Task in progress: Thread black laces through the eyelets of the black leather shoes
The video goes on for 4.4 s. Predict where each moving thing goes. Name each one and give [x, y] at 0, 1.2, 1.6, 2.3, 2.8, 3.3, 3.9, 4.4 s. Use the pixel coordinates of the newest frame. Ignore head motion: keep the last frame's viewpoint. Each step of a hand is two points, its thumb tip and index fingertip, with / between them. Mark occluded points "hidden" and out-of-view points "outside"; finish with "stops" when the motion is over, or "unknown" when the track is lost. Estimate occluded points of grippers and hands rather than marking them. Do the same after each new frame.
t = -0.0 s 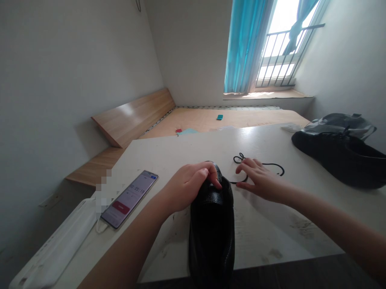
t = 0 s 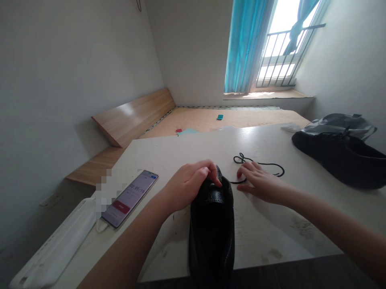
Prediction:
black shoelace: [255, 165] [215, 139] [221, 148] [213, 151] [209, 151] [209, 151] [221, 169] [193, 163]
left hand: [208, 170]/[217, 182] [149, 141]/[148, 138] [192, 154]/[195, 150] [223, 187]/[223, 183] [225, 187]/[224, 183] [223, 180]/[219, 184] [198, 146]/[207, 155] [162, 139]/[165, 153]

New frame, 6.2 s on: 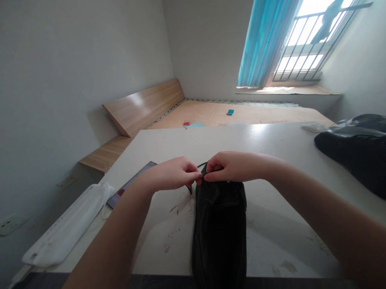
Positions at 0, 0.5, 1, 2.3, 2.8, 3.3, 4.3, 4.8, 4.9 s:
black shoelace: [199, 167] [198, 170] [215, 150] [252, 158] [209, 159] [209, 159] [203, 142] [241, 162] [250, 164]
left hand: [202, 178]/[193, 189] [196, 194]/[190, 199] [191, 168]/[201, 154] [202, 144]/[216, 145] [203, 149]/[204, 142] [207, 146]/[204, 148] [169, 123]/[167, 129] [210, 166]/[216, 165] [213, 173]/[214, 176]
right hand: [204, 179]/[214, 183] [212, 175]/[215, 175] [220, 133]/[241, 136] [313, 52]/[297, 115] [202, 145]/[211, 152] [206, 154]/[216, 157] [212, 145]/[229, 161] [237, 98]/[252, 119] [250, 87]/[270, 112]

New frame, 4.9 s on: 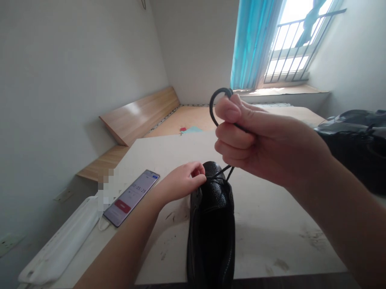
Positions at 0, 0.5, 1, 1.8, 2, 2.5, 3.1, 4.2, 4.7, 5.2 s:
black shoelace: [224, 169] [221, 168] [192, 136] [214, 161] [211, 171] [209, 178] [227, 182] [220, 179] [198, 181] [191, 167]
left hand: [204, 178]/[206, 180] [215, 193]/[227, 180] [226, 189]/[223, 179] [186, 142]/[186, 159] [164, 133]/[161, 148] [169, 147]/[167, 148] [225, 195]/[225, 195] [216, 166]/[214, 172] [190, 165]/[193, 168] [179, 160]/[185, 165]
right hand: [220, 102]/[232, 125] [221, 99]/[231, 126] [212, 97]/[235, 135] [237, 103]/[244, 104] [256, 98]/[265, 97] [236, 183]/[238, 195] [237, 189]/[233, 197] [225, 175]/[221, 178] [184, 192]/[207, 197] [183, 177]/[195, 177]

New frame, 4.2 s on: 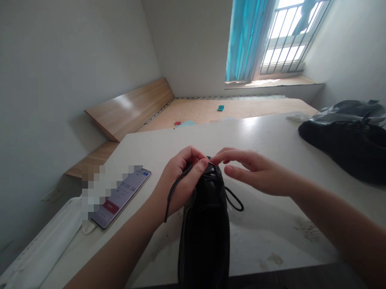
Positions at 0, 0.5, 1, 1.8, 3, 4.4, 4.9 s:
black shoelace: [212, 175] [187, 178] [180, 163] [186, 164] [190, 178] hidden [210, 180]
left hand: [208, 161]/[206, 168] [179, 160]/[184, 163] [167, 155]/[174, 161] [180, 151]/[179, 158] [187, 187]/[181, 194] [198, 176]/[196, 180] [211, 175]/[215, 172]
right hand: [217, 170]/[214, 173] [168, 193]/[196, 198] [170, 175]/[185, 174] [185, 154]/[186, 157] [199, 185]/[204, 193] unknown

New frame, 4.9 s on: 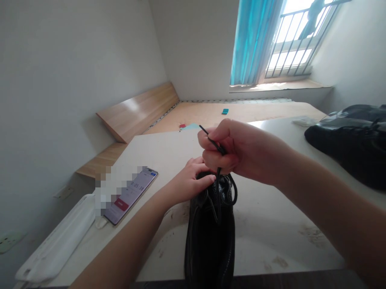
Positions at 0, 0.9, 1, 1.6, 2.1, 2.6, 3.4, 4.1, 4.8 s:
black shoelace: [218, 180] [233, 171] [234, 170] [225, 177] [204, 162] [213, 156] [211, 175] [222, 178] [227, 183]
left hand: [217, 177]/[220, 174] [210, 180]/[229, 177] [210, 179]/[229, 177] [222, 196]/[227, 178] [225, 197]/[228, 180] [216, 171]/[221, 164] [149, 137]/[144, 140] [220, 185]/[217, 190] [222, 197]/[225, 196]

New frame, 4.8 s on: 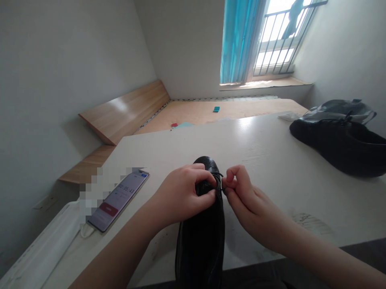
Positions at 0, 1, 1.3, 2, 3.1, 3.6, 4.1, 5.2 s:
black shoelace: [218, 178] [218, 178] [217, 176] [220, 191] [187, 176] [191, 180] [192, 181] [199, 173]
left hand: [214, 192]/[216, 192] [215, 192]/[216, 192] [211, 187]/[212, 186] [212, 180]/[209, 185] [183, 166]/[178, 180] [190, 182]/[175, 195] [190, 177]/[180, 197] [191, 159]/[201, 163]
right hand: [228, 187]/[229, 186] [222, 188]/[217, 175] [227, 188]/[233, 198] [227, 176]/[218, 171] [191, 187]/[198, 193] [191, 184]/[198, 193] [198, 184]/[202, 190] [199, 157]/[207, 165]

